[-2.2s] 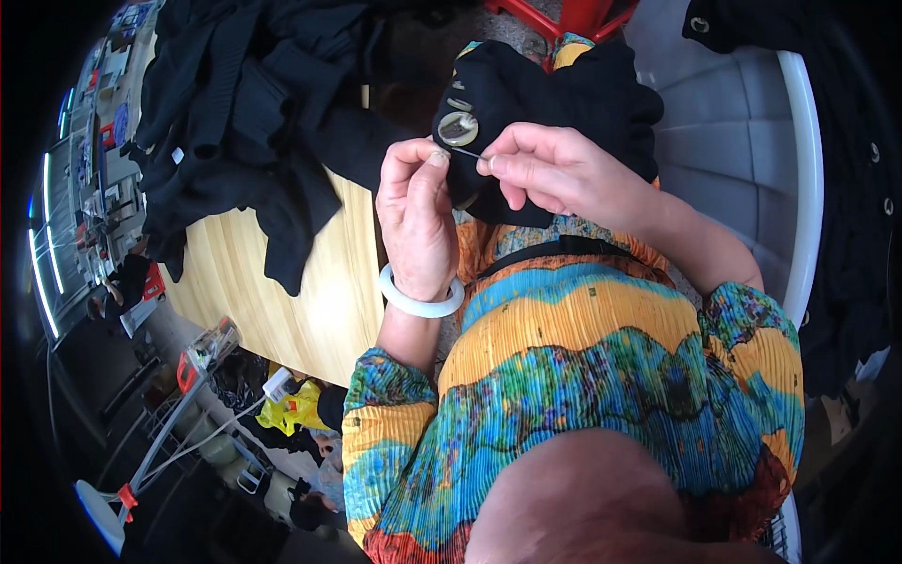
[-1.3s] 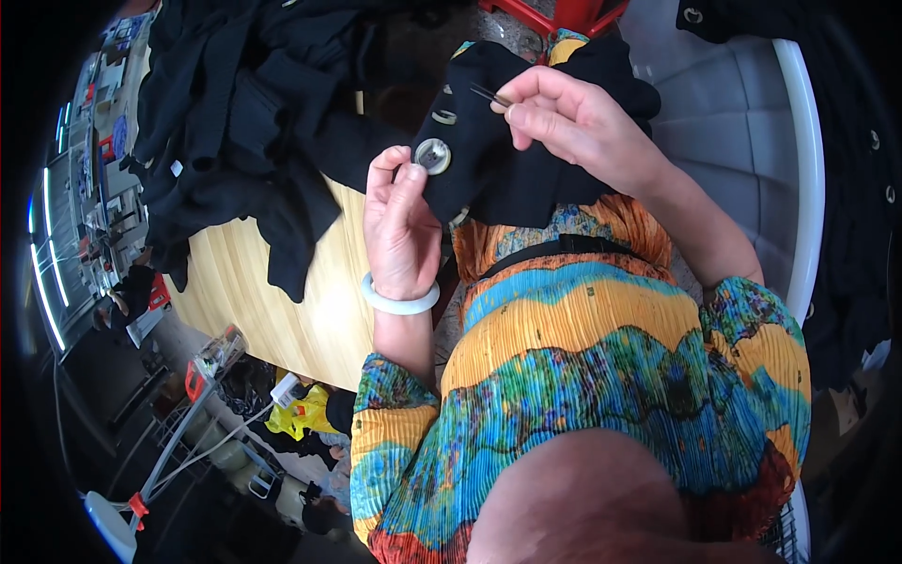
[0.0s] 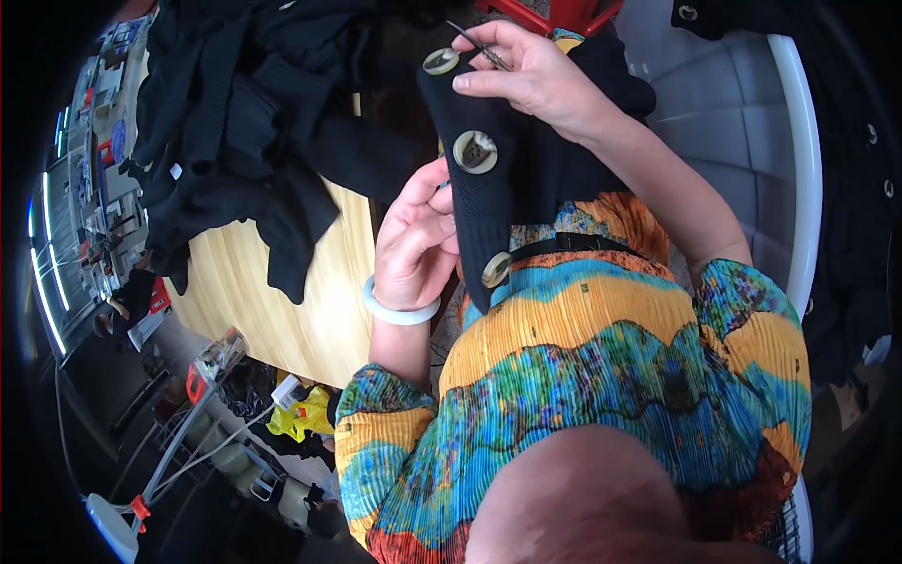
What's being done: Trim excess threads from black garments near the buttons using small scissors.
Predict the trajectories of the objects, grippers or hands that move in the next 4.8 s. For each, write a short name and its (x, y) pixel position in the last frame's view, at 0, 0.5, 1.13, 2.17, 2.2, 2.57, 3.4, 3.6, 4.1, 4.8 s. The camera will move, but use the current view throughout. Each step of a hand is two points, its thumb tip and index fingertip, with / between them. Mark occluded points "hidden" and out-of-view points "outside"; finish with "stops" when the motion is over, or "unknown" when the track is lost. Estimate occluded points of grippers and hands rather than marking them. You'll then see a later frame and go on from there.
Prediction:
small thread snips: (482, 49) (468, 57) (507, 81) (491, 88) (493, 91) (496, 158) (460, 130) (465, 104) (485, 124) (514, 155)
black buttoned cardigan: (524, 148) (531, 156) (497, 158) (492, 176) (493, 177) (516, 142) (503, 165) (508, 169) (501, 157) (505, 142)
left hand: (441, 219)/(458, 153) (475, 207)/(474, 171) (429, 205)/(425, 137) (399, 220)/(415, 162) (399, 221)/(416, 162) (405, 220)/(422, 163) (375, 141)/(410, 124) (395, 188)/(413, 171) (403, 210)/(411, 172) (391, 182)/(420, 152)
right hand: (461, 82)/(458, 46) (448, 93)/(445, 56) (480, 104)/(471, 73) (459, 116)/(446, 81) (463, 119)/(450, 85) (467, 182)/(441, 142) (444, 168)/(439, 129) (445, 148)/(439, 111) (457, 160)/(436, 112) (471, 182)/(454, 137)

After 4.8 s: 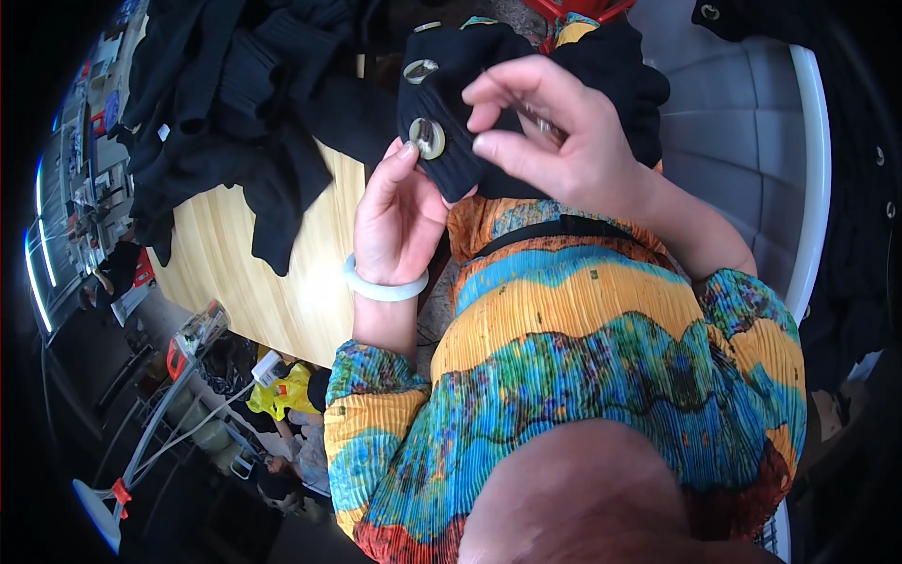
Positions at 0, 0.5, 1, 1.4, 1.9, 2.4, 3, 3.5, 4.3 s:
small thread snips: (536, 123) (511, 129) (494, 165) (547, 97) (512, 163) (491, 193) (483, 192) (601, 23) (575, 24)
black buttoned cardigan: (521, 113) (526, 109) (519, 88) (496, 123) (508, 93) (517, 103) (517, 104) (571, 124) (571, 104)
left hand: (394, 145)/(428, 116) (400, 159)/(442, 119) (422, 179)/(440, 129) (450, 204)/(447, 171) (413, 196)/(411, 136) (413, 208)/(414, 154) (419, 205)/(417, 152) (544, 219)/(537, 192) (619, 189)/(623, 186)
right hand: (485, 148)/(473, 98) (481, 146)/(471, 101) (481, 168)/(454, 118) (508, 132)/(494, 93) (502, 208)/(498, 140) (494, 223)/(498, 177) (484, 212)/(481, 170) (556, 39)/(558, 9) (571, 42)/(570, 26)

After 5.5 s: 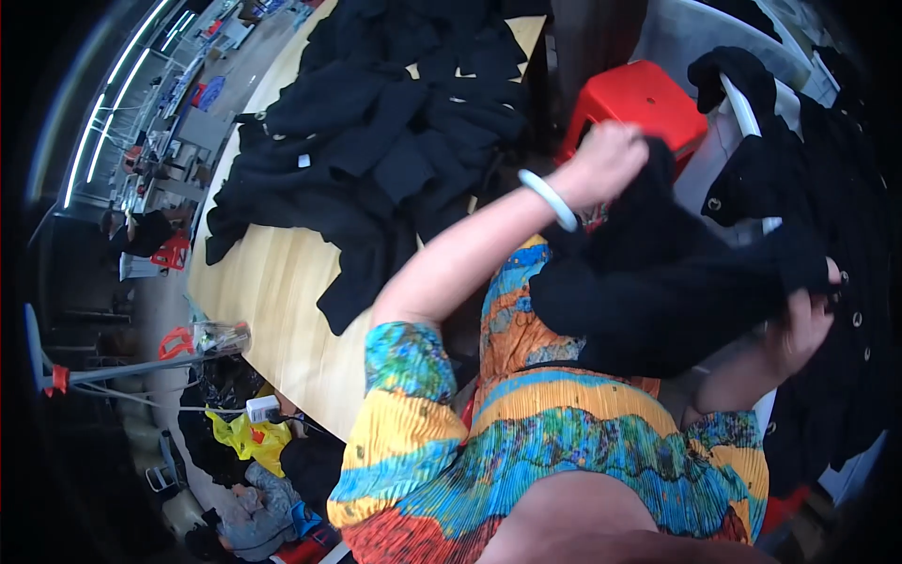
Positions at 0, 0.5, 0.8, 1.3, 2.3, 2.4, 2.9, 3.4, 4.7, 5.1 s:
small thread snips: (837, 286) (812, 165) (768, 76) outside hidden hidden hidden hidden (872, 300) (792, 223)
black buttoned cardigan: (669, 282) (657, 260) (736, 153) (312, 164) (382, 180) (382, 180) hidden hidden hidden hidden
black buttoned cardigan: (839, 310) (839, 310) (839, 310) (839, 310) (839, 310) (839, 310) (839, 310) (847, 273) (852, 299) (866, 304)
left hand: (655, 163)/(650, 167) (820, 196)/(805, 32) (684, 234)/(590, 36) (150, 157)/(153, 149) (323, 95)/(309, 82) (354, 69)/(332, 55) (598, 97)/(608, 67) (783, 302)/(800, 291) (785, 306)/(802, 291) (758, 291)/(770, 283)
right hand: (788, 295)/(798, 264) (758, 108)/(751, 53) outside outside (800, 163)/(791, 162) (835, 195)/(831, 195) unknown

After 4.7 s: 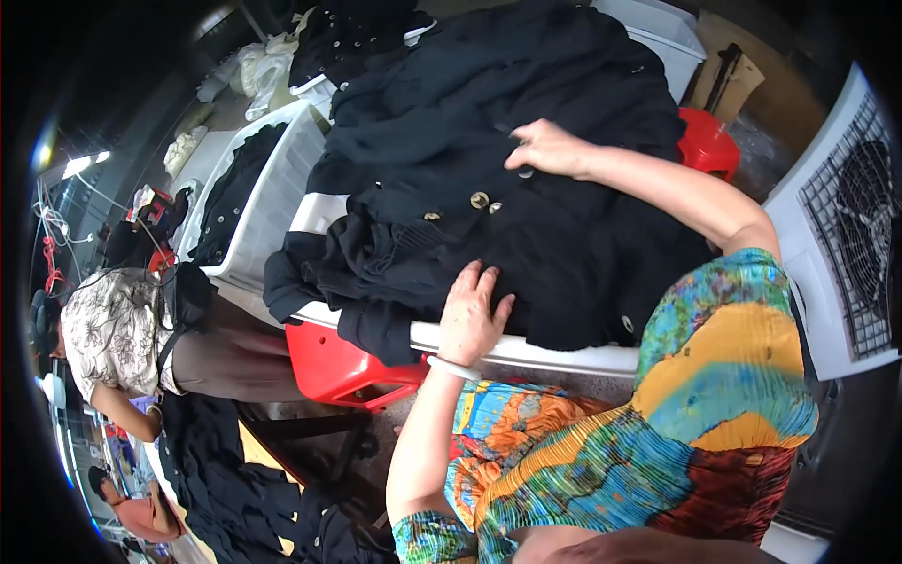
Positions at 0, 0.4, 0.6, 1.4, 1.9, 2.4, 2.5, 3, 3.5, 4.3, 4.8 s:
small thread snips: (510, 134) (420, 310) hidden hidden hidden (402, 212) (430, 238) hidden hidden hidden (393, 366)
black buttoned cardigan: (507, 183) (508, 185) (502, 171) (440, 193) (390, 228) (347, 282) (337, 280) (297, 370) outside outside (439, 486)
left hand: (509, 297)/(496, 268) (499, 296)/(493, 273) (505, 291)/(481, 285) (453, 295)/(451, 285) (431, 257)/(413, 225) (228, 297)/(231, 272) (206, 299)/(215, 280) (183, 393)/(205, 373) unknown
right hand: (512, 162)/(509, 155) (435, 323)/(441, 308) (444, 255)/(433, 229) (460, 148)/(449, 137) (236, 47)/(253, 70) (382, 240)/(353, 189) (425, 239)/(396, 206) (349, 138)/(344, 112) (211, 552)/(115, 498) (351, 559)/(358, 558) (392, 384)/(380, 385)

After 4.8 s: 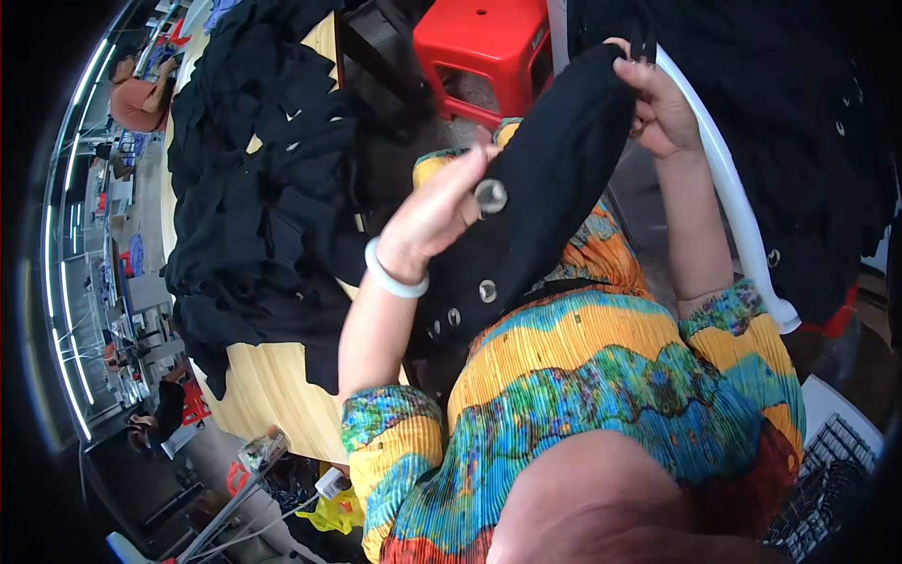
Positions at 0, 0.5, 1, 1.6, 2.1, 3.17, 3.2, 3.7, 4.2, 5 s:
small thread snips: (641, 56) (501, 83) (518, 119) (455, 138) (450, 152) (450, 161) (454, 163) (439, 184) (448, 161) (445, 157)
black buttoned cardigan: (536, 190) (484, 190) (511, 210) (461, 207) (456, 218) (461, 221) (463, 221) (459, 230) (460, 223) (471, 225)
left hand: (474, 152)/(510, 157) (448, 222)/(445, 203) (482, 158)/(487, 152) (412, 198)/(423, 184) (409, 221)/(407, 201) (415, 214)/(421, 211) (416, 214)/(423, 211) (409, 203)/(412, 200) (389, 207)/(394, 203) (437, 202)/(425, 191)
right hand: (619, 66)/(605, 55) (492, 94)/(491, 91) (511, 134)/(515, 129) (448, 164)/(435, 166) (440, 183)/(436, 188) (443, 193)/(441, 195) (443, 194)/(442, 196) (453, 189)/(449, 170) (446, 179)/(434, 158) (445, 179)/(431, 169)

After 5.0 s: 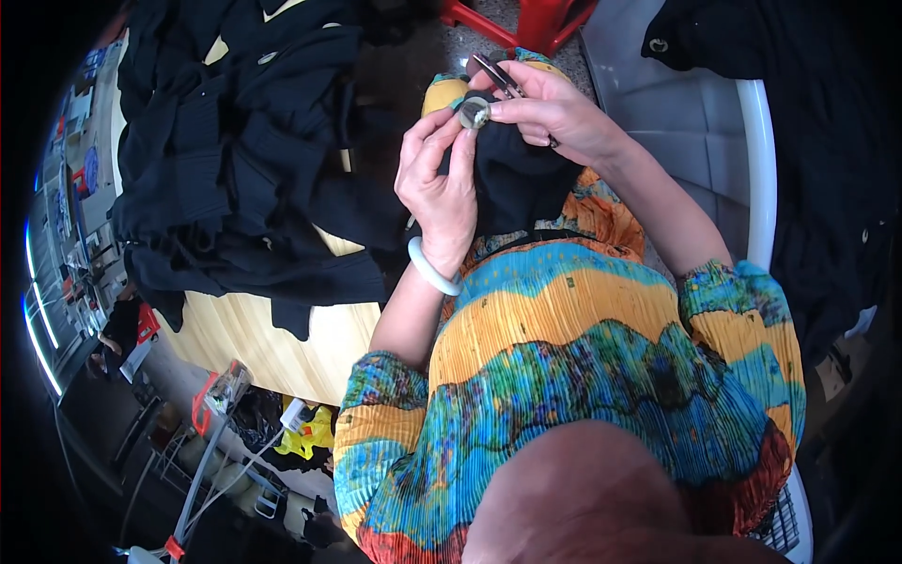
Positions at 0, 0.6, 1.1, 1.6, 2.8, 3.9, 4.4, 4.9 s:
small thread snips: (500, 79) (501, 77) (513, 80) (492, 130) (538, 68) (509, 127) (492, 131) (514, 155)
black buttoned cardigan: (514, 176) (517, 171) (520, 171) (513, 179) (503, 167) (505, 178) (503, 181) (482, 166)
left hand: (471, 133)/(460, 116) (472, 138)/(471, 130) (446, 120)/(460, 127) (444, 110)/(454, 115) (425, 89)/(456, 98) (437, 154)/(445, 132) (426, 171)/(454, 138) (411, 174)/(422, 131)
right hand: (495, 110)/(473, 88) (497, 102)/(478, 88) (504, 94)/(503, 73) (506, 136)/(498, 138) (519, 104)/(505, 61) (489, 151)/(479, 115) (471, 148)/(472, 132) (490, 170)/(494, 134)

